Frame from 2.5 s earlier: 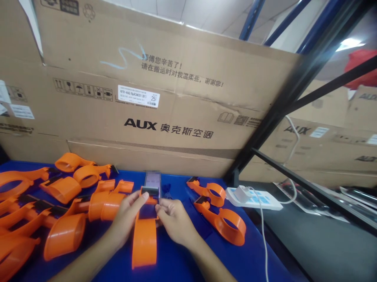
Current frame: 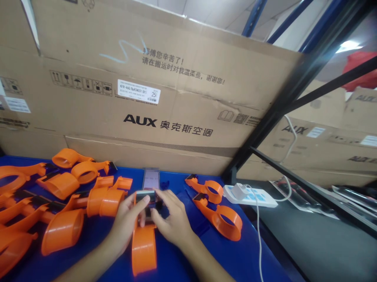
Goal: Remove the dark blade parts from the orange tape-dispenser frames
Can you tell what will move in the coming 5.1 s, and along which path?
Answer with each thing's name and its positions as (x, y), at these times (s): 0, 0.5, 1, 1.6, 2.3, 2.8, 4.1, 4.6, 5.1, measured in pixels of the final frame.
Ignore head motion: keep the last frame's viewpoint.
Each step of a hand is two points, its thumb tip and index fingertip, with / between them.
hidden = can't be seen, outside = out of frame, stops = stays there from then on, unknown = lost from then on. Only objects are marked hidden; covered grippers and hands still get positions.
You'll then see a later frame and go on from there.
orange tape-dispenser frame: (144, 244) (146, 245) (142, 246) (136, 248) (141, 247) (139, 243) (127, 239) (127, 246) (136, 242)
black blade holder: (145, 197) (146, 197) (147, 197) (148, 198) (147, 195) (143, 194) (160, 187) hidden hidden
thin metal blade: hidden hidden hidden hidden hidden hidden (138, 185) (136, 189) (145, 189)
left hand: (149, 196)/(149, 202) (150, 197)/(149, 203) (149, 194)/(145, 206) (148, 193)/(145, 206) (149, 194)/(145, 204) (147, 191)/(139, 202) (136, 183)/(141, 197) (135, 188)/(145, 194) (141, 187)/(143, 204)
right hand: (155, 207)/(151, 189) (157, 207)/(152, 188) (155, 206)/(154, 185) (155, 208)/(156, 184) (158, 207)/(154, 188) (180, 183)/(178, 186) (164, 194)/(161, 188) (141, 211)/(140, 205) (162, 194)/(157, 192)

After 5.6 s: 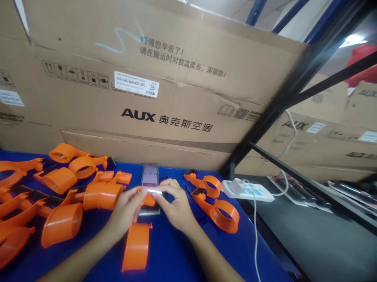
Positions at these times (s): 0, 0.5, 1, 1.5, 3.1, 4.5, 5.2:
orange tape-dispenser frame: (136, 240) (127, 233) (128, 234) (134, 231) (130, 207) hidden (125, 180)
orange tape-dispenser frame: (84, 167) (84, 167) (84, 167) (84, 167) (87, 167) (114, 199) (171, 207)
orange tape-dispenser frame: (62, 222) (62, 222) (62, 222) (62, 222) (62, 222) hidden (91, 229)
black blade holder: (111, 162) (111, 162) (111, 162) (111, 162) (111, 163) (153, 181) (172, 176)
thin metal blade: (153, 190) (152, 209) (149, 212) hidden hidden hidden hidden
left hand: (146, 187)/(147, 198) (132, 179)/(145, 188) (134, 180)/(145, 192) (134, 177)/(142, 198) (91, 171)/(84, 162) (105, 208)/(109, 173) (104, 265)/(127, 243)
right hand: (155, 192)/(153, 193) (161, 203)/(159, 204) (154, 213)/(152, 209) (149, 214)/(150, 213) (139, 191)/(132, 191) (155, 191)/(152, 177) (172, 171)/(168, 171)

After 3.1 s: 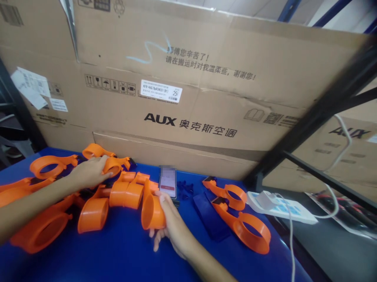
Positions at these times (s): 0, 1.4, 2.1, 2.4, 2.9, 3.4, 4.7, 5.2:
orange tape-dispenser frame: (152, 208) hidden (147, 182) stops
orange tape-dispenser frame: (112, 166) (140, 200) (194, 214) (183, 219) (178, 240) (161, 236) (139, 237) (145, 246)
orange tape-dispenser frame: (94, 213) hidden (118, 224) (111, 220) (106, 225) stops
black blade holder: (132, 164) (177, 186) (193, 182) (182, 182) (182, 190) (165, 188) (158, 188) (161, 194)
dark blue plastic plate: hidden hidden hidden hidden hidden (165, 207) (171, 223) (206, 207)
left hand: (116, 170)/(110, 161) (133, 207)/(137, 175) (129, 261)/(150, 244) (120, 244)/(142, 227) (172, 197)/(173, 187) (163, 192)/(162, 188) (151, 186)/(150, 195) (155, 192)/(157, 198)
right hand: (160, 194)/(153, 193) (179, 196)/(173, 181) (194, 177)/(189, 177) (184, 179)/(180, 179) (179, 191)/(180, 186) (171, 200)/(172, 210) (179, 203)/(175, 209) (209, 191)/(208, 194)

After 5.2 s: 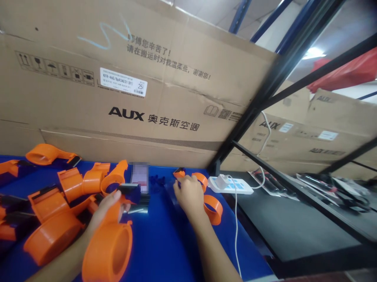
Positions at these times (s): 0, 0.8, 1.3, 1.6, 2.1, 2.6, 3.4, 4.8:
orange tape-dispenser frame: (108, 245) (133, 237) (130, 243) (128, 244) (120, 246) (129, 245) (123, 248) hidden
black blade holder: (129, 190) (134, 188) (132, 192) (131, 192) (130, 193) (131, 194) (132, 195) (149, 183)
left hand: (121, 188)/(124, 194) (133, 192)/(134, 190) (133, 194)/(135, 197) (132, 192)/(133, 200) (130, 191)/(119, 214) (133, 193)/(134, 198) (133, 194)/(129, 204) unknown
right hand: (177, 180)/(176, 183) (142, 199)/(140, 180) (141, 203)/(139, 183) (140, 203)/(140, 181) (140, 204)/(136, 184) (141, 204)/(138, 184) (166, 178)/(163, 174) (152, 187)/(149, 182)

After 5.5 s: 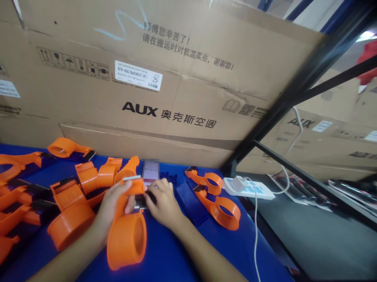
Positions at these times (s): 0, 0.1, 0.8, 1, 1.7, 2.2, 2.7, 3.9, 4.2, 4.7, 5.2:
orange tape-dispenser frame: (127, 233) (127, 233) (133, 235) (125, 232) (127, 235) (132, 232) (154, 207) (110, 249) (94, 248) (94, 248) (83, 233)
orange tape-dispenser frame: (71, 225) (71, 225) (71, 225) (71, 225) (71, 225) (71, 225) (71, 225) hidden hidden (165, 218) (167, 214)
thin metal blade: (132, 178) (133, 178) (156, 182) (160, 193) (148, 207) (146, 207) hidden hidden hidden hidden hidden
left hand: (133, 179)/(131, 201) (134, 180)/(133, 200) (140, 186)/(143, 186) (129, 178)/(134, 190) (133, 181)/(133, 194) (135, 179)/(139, 187) (131, 182)/(137, 171) unknown
right hand: (147, 192)/(144, 190) (151, 190)/(147, 187) (168, 181)/(167, 185) (166, 189)/(166, 193) (152, 208)/(153, 209) (154, 202)/(155, 203) (158, 207)/(152, 192) (118, 233)/(115, 220) (132, 217)/(124, 204) (181, 175)/(173, 172) (182, 175)/(172, 174)

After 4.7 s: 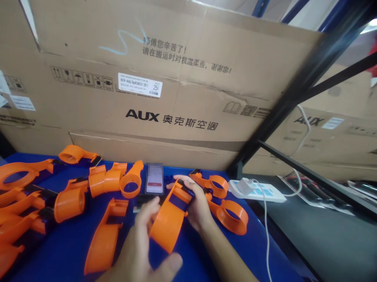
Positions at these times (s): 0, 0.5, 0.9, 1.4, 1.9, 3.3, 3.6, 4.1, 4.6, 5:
orange tape-dispenser frame: (104, 241) (93, 232) (86, 226) stops
orange tape-dispenser frame: (169, 221) (171, 218) (156, 236) (148, 226) (147, 229) hidden (137, 230) (145, 237) (150, 236) (151, 238)
dark blue plastic plate: hidden hidden hidden (153, 201) (153, 203) (191, 195) (189, 195) hidden hidden hidden
right hand: (184, 179)/(176, 176) (185, 178)/(175, 177) (174, 181)/(165, 184) (158, 192)/(160, 195) (158, 198)/(161, 208) (187, 179)/(183, 172) (193, 184)/(189, 177) (174, 188)/(170, 175) (161, 199)/(158, 185) (161, 202)/(156, 185)

